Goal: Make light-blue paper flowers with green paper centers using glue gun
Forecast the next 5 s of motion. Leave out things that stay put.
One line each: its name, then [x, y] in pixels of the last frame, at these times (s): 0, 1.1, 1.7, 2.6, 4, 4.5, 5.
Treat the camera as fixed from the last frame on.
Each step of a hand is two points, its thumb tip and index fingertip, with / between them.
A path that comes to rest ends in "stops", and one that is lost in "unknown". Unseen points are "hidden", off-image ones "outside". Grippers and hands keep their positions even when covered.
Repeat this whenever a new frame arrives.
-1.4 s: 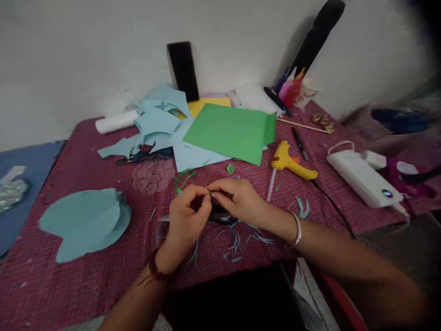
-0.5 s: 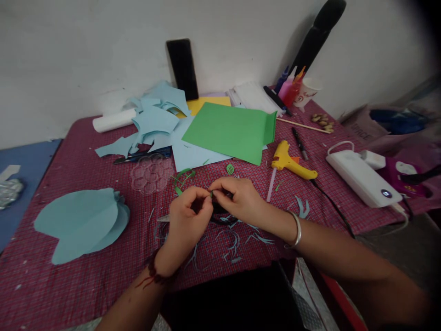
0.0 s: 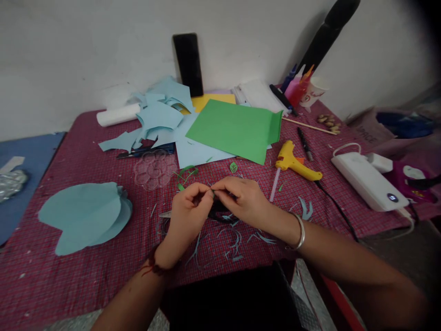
green paper strip: [212, 192] [210, 212] [217, 208] stops
right hand: [217, 191]/[210, 193] [216, 192]/[213, 197] [219, 191]/[216, 197] [218, 191]/[219, 197] [220, 193]/[222, 197] [217, 193]/[219, 193] [220, 193]/[222, 196]

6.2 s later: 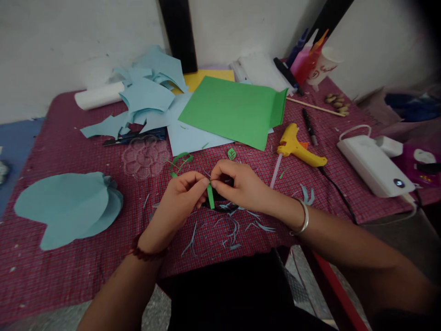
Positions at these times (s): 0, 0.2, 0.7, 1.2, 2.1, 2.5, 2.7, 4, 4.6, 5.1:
green paper strip: [210, 195] [211, 198] [209, 196] [208, 193] [209, 195] [209, 194] [208, 194] [209, 193] [213, 184] [208, 191]

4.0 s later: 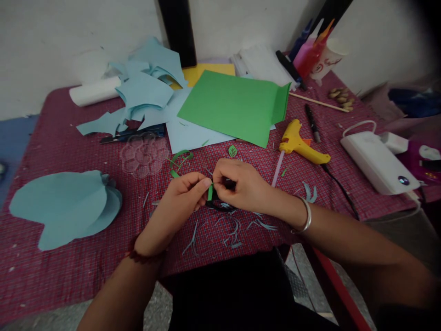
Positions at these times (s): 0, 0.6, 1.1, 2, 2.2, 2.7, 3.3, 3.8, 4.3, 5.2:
green paper strip: [210, 191] [214, 182] [209, 189] [211, 188] [211, 188] [211, 183] [212, 182] [211, 182] [211, 187] [212, 183]

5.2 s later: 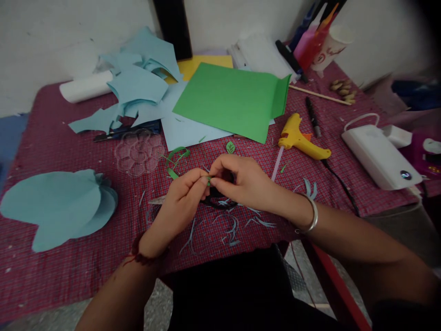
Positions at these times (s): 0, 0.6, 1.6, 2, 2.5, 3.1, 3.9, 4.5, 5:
green paper strip: [209, 181] [210, 180] [207, 176] [210, 175] [208, 177] [204, 175] [217, 155] [249, 121] [246, 122]
small green paper coil: [230, 147] [230, 147] [230, 147] [230, 147] [230, 147] [230, 147] [230, 147] [230, 147] [222, 136]
left hand: [208, 179]/[211, 193] [208, 176]/[208, 193] [208, 182]/[206, 191] [209, 181]/[208, 192] [208, 180]/[210, 187] [204, 179]/[202, 166] unknown
right hand: [214, 181]/[215, 181] [214, 178]/[212, 183] [210, 182]/[208, 176] [300, 85]/[270, 116] [210, 180]/[215, 178] [213, 177]/[215, 178] [217, 160]/[221, 159] [244, 128]/[249, 128] [244, 125]/[247, 128]

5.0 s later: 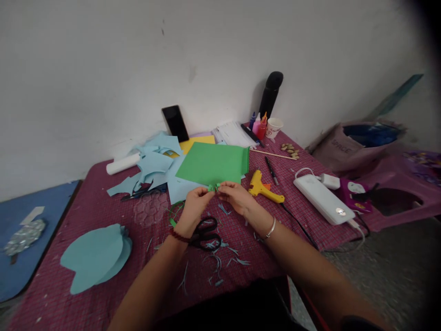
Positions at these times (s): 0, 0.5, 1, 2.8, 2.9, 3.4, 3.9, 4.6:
green paper strip: [218, 186] [203, 195] [189, 205] [231, 277] [239, 275] hidden hidden [203, 248]
light-blue folded paper flower: [96, 257] [96, 257] [96, 257] [192, 251] [190, 243] [196, 228] [221, 209] [181, 242]
black-handled scissors: [196, 238] [196, 238] [196, 238] [196, 238] [196, 238] [196, 238] [200, 239] [111, 250]
small green paper coil: [211, 188] [202, 192] [207, 206] stops
left hand: [215, 194]/[211, 198] [205, 199]/[205, 203] [101, 277]/[98, 264] [174, 255]/[182, 240] [171, 254]/[178, 238] [161, 262]/[168, 228] [197, 247]/[211, 228] [110, 261]/[119, 238]
right hand: [216, 189]/[220, 188] [203, 197]/[206, 197] [187, 207]/[192, 207] [227, 274]/[230, 276] [234, 279]/[238, 279] [222, 248]/[230, 242] [245, 218]/[255, 214] [201, 252]/[203, 252]

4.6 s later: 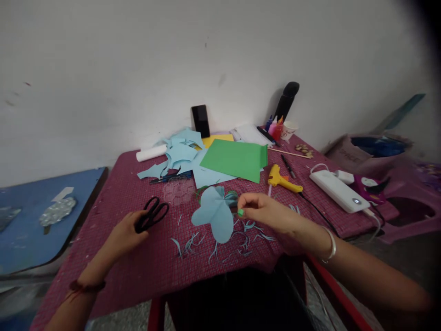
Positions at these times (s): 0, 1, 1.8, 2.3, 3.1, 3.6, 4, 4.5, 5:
green paper strip: [240, 212] [237, 229] [238, 241] [235, 244] [235, 244] [239, 246] [244, 249] [246, 232] [223, 204]
left hand: [144, 230]/[150, 213] [202, 211]/[208, 205] [205, 219]/[210, 201] [207, 214]/[204, 204] [203, 215]/[203, 209] [204, 216]/[195, 217] [209, 224]/[204, 222] [204, 222]/[206, 224] [207, 219]/[207, 222]
right hand: [238, 216]/[241, 215] [239, 226]/[237, 230] [239, 236]/[237, 240] [236, 239]/[235, 243] [236, 239]/[234, 243] [239, 242]/[237, 245] [244, 244]/[241, 247] [244, 227]/[243, 231] [221, 204]/[224, 208]

